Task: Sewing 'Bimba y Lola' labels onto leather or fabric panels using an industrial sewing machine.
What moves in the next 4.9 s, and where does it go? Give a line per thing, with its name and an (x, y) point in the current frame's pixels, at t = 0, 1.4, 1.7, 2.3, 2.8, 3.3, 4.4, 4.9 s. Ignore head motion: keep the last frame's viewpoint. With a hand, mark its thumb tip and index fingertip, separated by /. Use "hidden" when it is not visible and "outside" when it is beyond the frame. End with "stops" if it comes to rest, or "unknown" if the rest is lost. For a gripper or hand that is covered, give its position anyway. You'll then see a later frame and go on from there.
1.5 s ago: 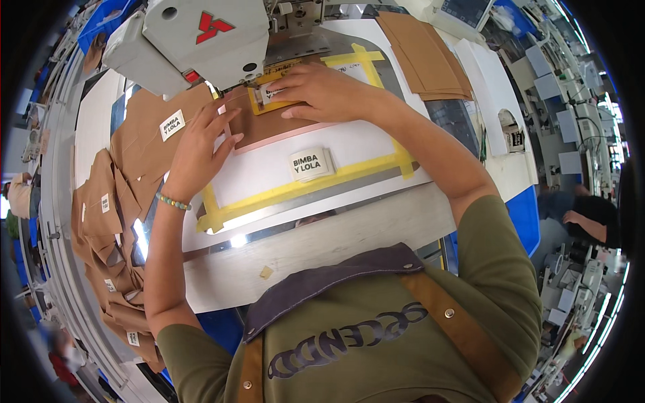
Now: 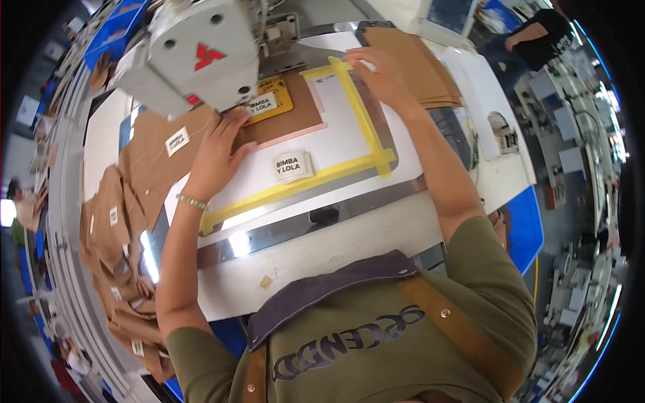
brown fabric panel: (272, 113) (262, 114) (262, 119) (268, 112) (243, 131) (167, 144) stops
brown fabric panel: (415, 65) (415, 65) (415, 65) (410, 66) (407, 59) (349, 84) (283, 124) (283, 121)
white Bimba y Lola label: (262, 105) hidden (249, 109) (258, 107) (236, 128) (165, 145) stops
left hand: (248, 145)/(244, 119) (251, 134)/(250, 111) (235, 139)/(223, 114) (228, 136)/(227, 128) (200, 154)/(203, 149) (135, 191)/(135, 165) (249, 181)/(247, 149) (248, 184)/(247, 154)
right hand: (349, 63)/(347, 58) (356, 69)/(354, 67) (362, 61)/(359, 58) (419, 84)/(417, 77) (427, 75)/(428, 76) (331, 122)/(320, 118) (347, 145)/(330, 117) (348, 152)/(331, 127)

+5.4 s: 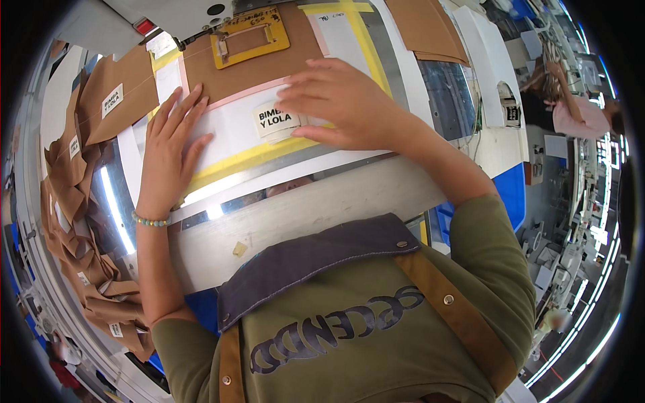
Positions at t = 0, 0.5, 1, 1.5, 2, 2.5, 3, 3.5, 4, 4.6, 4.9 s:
brown fabric panel: (252, 60) (247, 65) (254, 58) (253, 60) (253, 64) (245, 60) (245, 46) (254, 46) (226, 65) (226, 65) (223, 59)
white Bimba y Lola label: (276, 119) (245, 39) (248, 42) (246, 42) (242, 45) (242, 40) (241, 30) (243, 28) (215, 50) (215, 51) (215, 45)
left hand: (205, 134)/(204, 98) (209, 121)/(215, 81) (240, 96)/(236, 53) (238, 88)/(236, 49) (206, 92)/(202, 61) (197, 87)/(194, 60) (209, 87)/(209, 58) (217, 82)/(217, 48) (217, 82)/(219, 56) (217, 81)/(221, 57) (214, 77)/(221, 51)
right hand: (297, 127)/(282, 109) (270, 41)/(258, 30) (281, 72)/(268, 49) (262, 66)/(259, 46) (252, 67)/(242, 54) (250, 64)/(240, 51) (250, 56)/(244, 39) (347, 3)/outside (345, 8)/(341, 1) stops

